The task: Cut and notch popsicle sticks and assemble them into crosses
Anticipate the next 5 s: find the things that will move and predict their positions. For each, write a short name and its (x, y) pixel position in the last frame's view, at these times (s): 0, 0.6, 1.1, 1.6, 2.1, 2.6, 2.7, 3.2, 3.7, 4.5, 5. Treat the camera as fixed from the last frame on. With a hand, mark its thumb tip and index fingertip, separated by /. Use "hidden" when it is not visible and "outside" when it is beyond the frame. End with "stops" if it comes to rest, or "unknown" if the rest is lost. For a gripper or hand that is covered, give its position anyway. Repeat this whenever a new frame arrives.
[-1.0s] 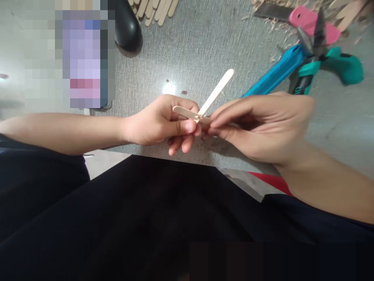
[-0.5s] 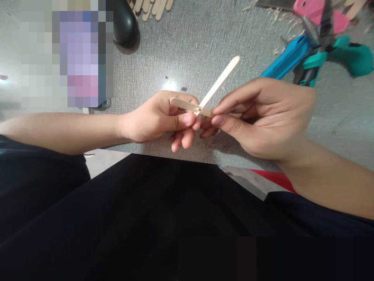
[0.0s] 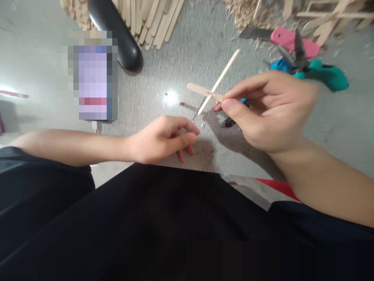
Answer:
wooden popsicle-stick cross: (212, 91) (203, 96) stops
blue utility knife: (275, 72) (275, 72) (275, 72) (261, 110) (349, 64) (264, 135) (252, 150) (225, 150) (212, 155) stops
single wooden popsicle stick: hidden hidden hidden (152, 13) (188, 125) (187, 126) (185, 129) (186, 134) stops
left hand: (199, 140)/(196, 140) (161, 31)/(153, 32) (159, 6)/(136, 12) outside (177, 133)/(178, 125) (174, 135)/(195, 122) (175, 137)/(194, 119) (181, 147)/(194, 121) (180, 147)/(194, 119) (179, 141)/(196, 119) (181, 146)/(195, 119)
right hand: (215, 103)/(215, 104) (233, 94)/(217, 96) (247, 91)/(228, 95) (242, 108)/(223, 102) (280, 78)/(299, 28) (242, 153)/(238, 122) (236, 151)/(227, 131) (204, 149)/(196, 139) (202, 146)/(192, 141) (202, 146)/(192, 142) (204, 146)/(192, 146)

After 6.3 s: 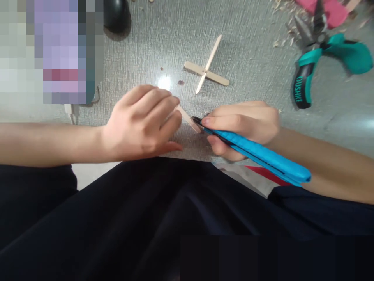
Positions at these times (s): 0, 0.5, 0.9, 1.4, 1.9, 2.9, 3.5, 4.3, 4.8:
blue utility knife: (254, 151) (245, 151) (239, 150) (230, 156) (230, 157) (235, 159) (236, 160) (239, 164) (254, 157)
left hand: (180, 154)/(181, 117) (167, 156)/(201, 128) (171, 157)/(199, 126) (176, 150)/(197, 124) (177, 146)/(201, 121) (175, 145)/(206, 118) (173, 144)/(207, 120) (171, 155)/(197, 125) (166, 156)/(206, 136)
right hand: (206, 136)/(199, 131) (196, 133)/(197, 123) (195, 129)/(192, 128) (195, 131)/(190, 132) (197, 131)/(192, 135) (199, 133)/(193, 136) (200, 135)/(195, 138) (200, 138)/(196, 141) (199, 135)/(216, 149)

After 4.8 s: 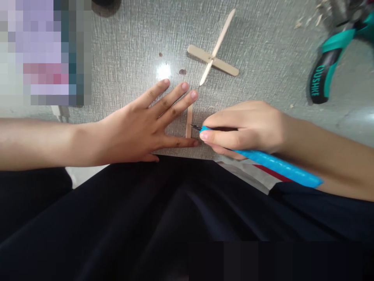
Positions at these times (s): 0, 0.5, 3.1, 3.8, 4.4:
blue utility knife: (260, 158) hidden hidden (257, 162) (253, 166)
left hand: (164, 153)/(208, 133) (168, 157)/(199, 135) (164, 136)/(163, 132) (165, 131)/(160, 134) (164, 133)/(162, 133)

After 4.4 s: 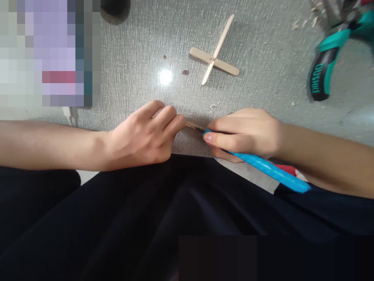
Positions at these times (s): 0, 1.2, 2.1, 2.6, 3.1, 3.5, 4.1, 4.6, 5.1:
blue utility knife: (257, 162) (251, 159) (249, 157) (248, 156) (243, 155) (248, 156) (247, 155) (259, 151) (293, 121)
single wooden popsicle stick: (193, 126) (187, 123) (186, 124) (187, 114) (187, 114) (187, 114) (187, 114) (187, 114) (183, 92)
smartphone with lit screen: (54, 51) (54, 51) (54, 51) (54, 51) (54, 51) (36, 35) (50, 20) (43, 21) (43, 21)
left hand: (169, 131)/(165, 131) (186, 137)/(196, 98) (191, 143)/(191, 100) (173, 133)/(196, 90) (81, 98)/(19, 33) (72, 81)/outside (100, 77)/(26, 30) (118, 86)/(65, 43) (164, 113)/(162, 112)
right hand: (205, 138)/(222, 151) (206, 138)/(194, 138) unknown

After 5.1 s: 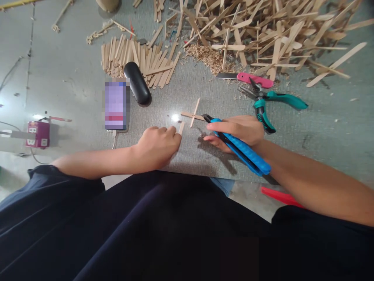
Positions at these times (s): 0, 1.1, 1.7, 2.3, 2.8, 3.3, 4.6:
blue utility knife: (238, 146) hidden (220, 121) (193, 121) (194, 124) (196, 131) (199, 128)
single wooden popsicle stick: (181, 132) (184, 114) (184, 111) (176, 102) (179, 103) (177, 118) (176, 116)
left hand: (171, 144)/(169, 144) (183, 121)/(178, 125) (183, 116)/(179, 122) (177, 115)/(173, 122) (180, 115)/(176, 121) (184, 127)/(177, 137) (186, 124)/(178, 134)

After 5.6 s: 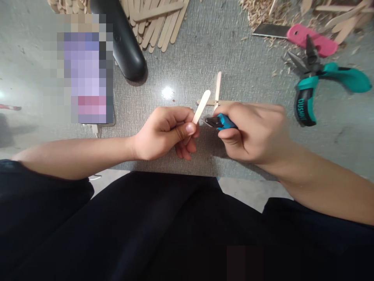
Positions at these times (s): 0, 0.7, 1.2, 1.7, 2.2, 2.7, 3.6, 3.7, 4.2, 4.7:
blue utility knife: (223, 122) (222, 126) (216, 134) (227, 120) (234, 126) (223, 122) (224, 117) (223, 117) (225, 121) (225, 122)
single wooden popsicle stick: (198, 114) (197, 117) (195, 125) (201, 112) (195, 107) (197, 111) (195, 106) (195, 106) (197, 109) (199, 113)
left hand: (218, 128)/(191, 138) (221, 135)/(190, 141) (192, 143)/(185, 151) (225, 140)/(194, 136) (215, 129)/(191, 131) (224, 130)/(193, 133) (216, 122)/(189, 127) (218, 123)/(189, 128) (227, 127)/(193, 133) (224, 134)/(196, 136)
right hand: (217, 135)/(209, 120) (215, 139)/(207, 122) (209, 145)/(207, 131) (217, 130)/(211, 125) (223, 135)/(219, 132) (207, 135)/(208, 120) (202, 134)/(209, 108) (204, 136)/(209, 111) (215, 136)/(211, 120) (217, 136)/(209, 120)

